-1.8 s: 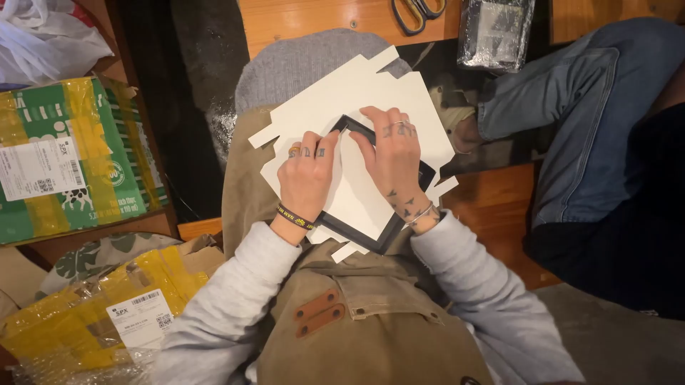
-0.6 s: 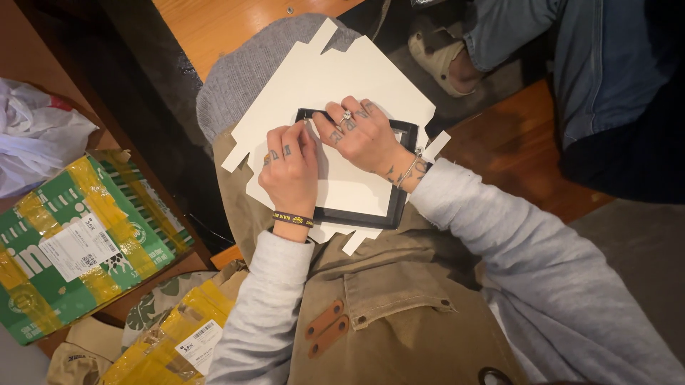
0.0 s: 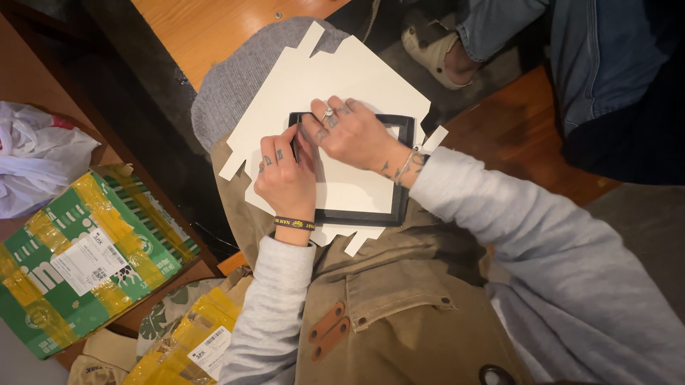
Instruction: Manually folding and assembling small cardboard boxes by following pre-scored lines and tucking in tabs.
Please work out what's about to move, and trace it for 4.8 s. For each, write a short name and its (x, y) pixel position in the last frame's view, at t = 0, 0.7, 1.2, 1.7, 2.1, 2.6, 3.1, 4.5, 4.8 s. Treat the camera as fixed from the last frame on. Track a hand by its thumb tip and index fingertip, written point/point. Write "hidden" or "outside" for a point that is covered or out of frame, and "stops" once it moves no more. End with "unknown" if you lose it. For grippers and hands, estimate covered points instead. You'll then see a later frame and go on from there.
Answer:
black box lid with gold CHOCOLATE print: (349, 171) (348, 169) (347, 166) (348, 168) (314, 148) (336, 170) (346, 167) (344, 165) (343, 162)
left hand: (294, 133)/(293, 129) (291, 131)/(293, 134) (295, 134)/(297, 133) (310, 150)/(303, 130) (268, 162)/(218, 137) (307, 151)/(277, 136) (293, 148)/(292, 138) (282, 118)/(296, 121) (288, 109)/(295, 120)
right hand: (306, 125)/(310, 121) (307, 115)/(314, 118) (313, 102)/(314, 114) (308, 132)/(304, 120) (362, 110)/(344, 84) (339, 141)/(349, 133) (304, 119)/(310, 119) (316, 98)/(325, 115) (312, 93)/(322, 112)

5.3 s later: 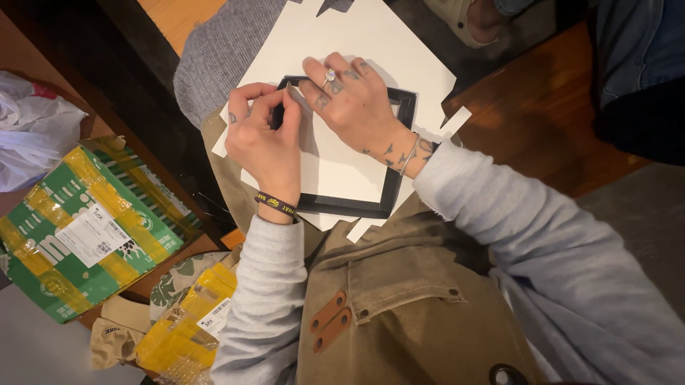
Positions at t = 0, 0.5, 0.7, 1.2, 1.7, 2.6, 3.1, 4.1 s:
black box lid with gold CHOCOLATE print: (342, 150) (344, 148) (342, 150) (342, 166) (350, 174) (341, 176) (312, 199) (308, 225)
left hand: (283, 91)/(288, 99) (290, 96)/(292, 91) (277, 112)/(284, 102) (274, 116)/(270, 115) (282, 123)/(286, 126) (262, 141)/(253, 133) (227, 165)/(221, 148) (213, 200)/(210, 170)
right hand: (306, 76)/(315, 86) (316, 116)/(300, 85) (338, 83)/(333, 51) (316, 102)/(319, 107) (294, 118)/(301, 122) (389, 99)/(384, 96) (352, 158)/(324, 138) (355, 124)/(314, 81)

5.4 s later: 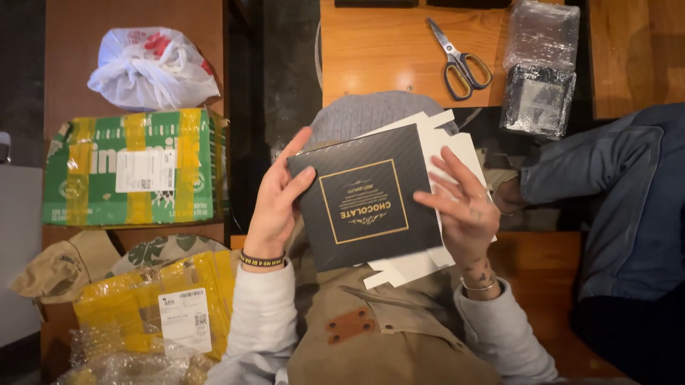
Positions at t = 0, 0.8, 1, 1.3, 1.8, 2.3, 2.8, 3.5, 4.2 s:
black box lid with gold CHOCOLATE print: (365, 199) (395, 134) (388, 135) (374, 216) (385, 241) (392, 193) (384, 132) (438, 67) (503, 83)
left hand: (306, 169)/(299, 131) (323, 162)/(340, 155) (296, 154)/(326, 135) (298, 173)/(326, 178) (313, 182)/(344, 201) (305, 175)/(335, 173) (312, 96)/(322, 94) outside outside
right hand: (435, 189)/(415, 198) (427, 177)/(427, 156) (427, 186)/(423, 168) (474, 175)/(417, 182) (447, 178)/(435, 208) (478, 165)/(457, 175) (466, 93)/(425, 102) (495, 26)/(505, 46) (571, 58)/(532, 51)

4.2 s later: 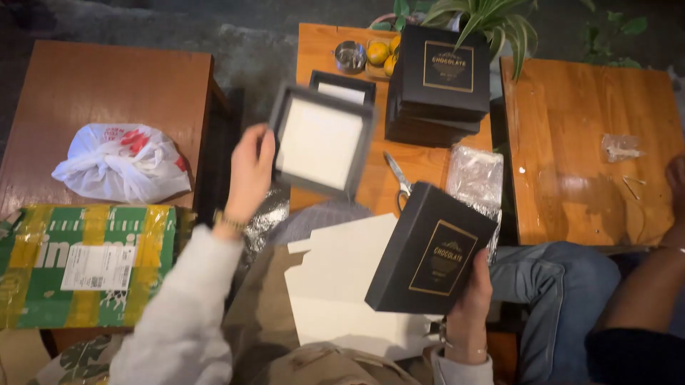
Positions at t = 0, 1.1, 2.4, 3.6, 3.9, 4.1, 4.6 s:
black box lid with gold CHOCOLATE print: (437, 252) (344, 289) (329, 312) (447, 130) (464, 66) (457, 63) (457, 63)
left hand: (268, 135)/(271, 128) (277, 298)/(294, 280) (288, 327)/(289, 309) (265, 291)/(277, 255) (251, 284)/(264, 258) (250, 280)/(262, 257) (273, 280)/(278, 260)
right hand: (484, 250)/(459, 227) (378, 279)/(370, 267) (372, 329)/(397, 303) (507, 165)/(494, 189) (519, 91)/(517, 105) (501, 81)/(501, 96) (486, 233)/(483, 242)

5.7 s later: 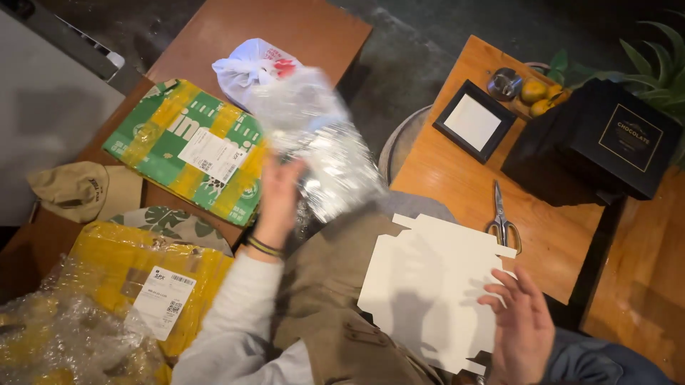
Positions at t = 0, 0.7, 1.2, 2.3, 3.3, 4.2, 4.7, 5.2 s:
flat white die-cut box blank: (433, 291) (433, 291) (433, 291) (425, 278) (425, 287) (418, 291) (416, 291) (419, 296)
plastic-wrapped pack of black and clear trays: (319, 144) (163, 183) (231, 77) (301, 102) stops
left hand: (303, 163)/(281, 144) (160, 199)/(131, 203) (234, 90)/(205, 82) (384, 261)/(370, 239) (406, 241)/(421, 199) (421, 274)/(433, 248) (419, 273)/(412, 230) (423, 243)/(424, 241)
right hand: (519, 295)/(518, 271) (526, 259)/(516, 260) (539, 307)/(538, 286) (478, 309)/(483, 310) (444, 268)/(479, 225) (416, 280)/(433, 245) (417, 273)/(467, 257) (451, 262)/(450, 257)

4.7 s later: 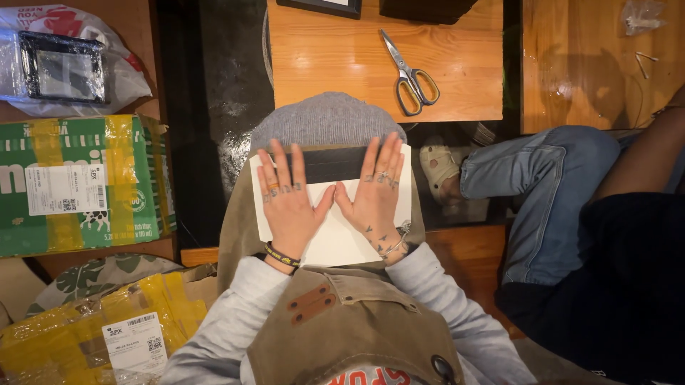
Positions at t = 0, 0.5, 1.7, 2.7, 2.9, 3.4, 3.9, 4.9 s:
flat white die-cut box blank: (333, 206) (339, 209) (344, 210) (340, 210) (341, 216) (351, 211) (357, 166) (338, 205)
left hand: (336, 183)/(298, 145) (323, 151)/(322, 148) (333, 164)/(336, 146) (339, 158)/(339, 131) (351, 171)/(348, 159) (306, 165)/(297, 164) (291, 175)/(276, 148) (351, 195)/(333, 151)
right hand: (339, 182)/(373, 138) (361, 153)/(358, 147) (353, 161)/(362, 143) (356, 161)/(361, 139) (346, 174)/(370, 175) (388, 149)/(389, 146) (382, 125)/(372, 87) (351, 170)/(338, 144)

